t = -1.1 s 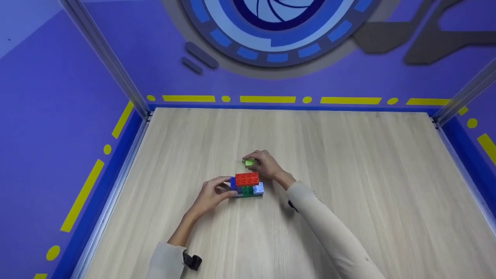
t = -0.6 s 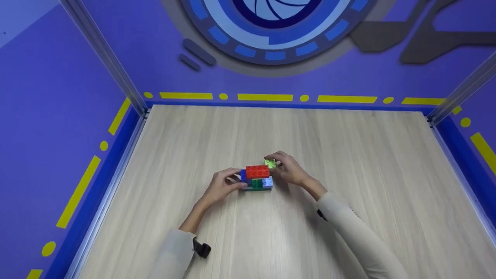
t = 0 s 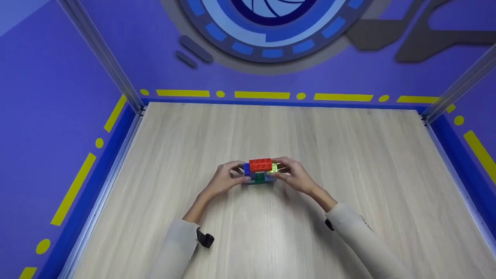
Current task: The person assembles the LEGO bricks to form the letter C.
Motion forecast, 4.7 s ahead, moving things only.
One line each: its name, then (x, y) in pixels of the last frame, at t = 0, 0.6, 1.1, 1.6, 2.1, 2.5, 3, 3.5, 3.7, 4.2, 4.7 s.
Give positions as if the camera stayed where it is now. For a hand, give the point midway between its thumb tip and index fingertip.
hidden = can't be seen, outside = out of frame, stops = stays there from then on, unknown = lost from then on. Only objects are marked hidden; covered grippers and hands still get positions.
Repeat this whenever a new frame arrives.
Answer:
left hand: (253, 174) (268, 168) (269, 169) (268, 168) (269, 169) (268, 169) (268, 169) (269, 169) (265, 169) (254, 174) (255, 175)

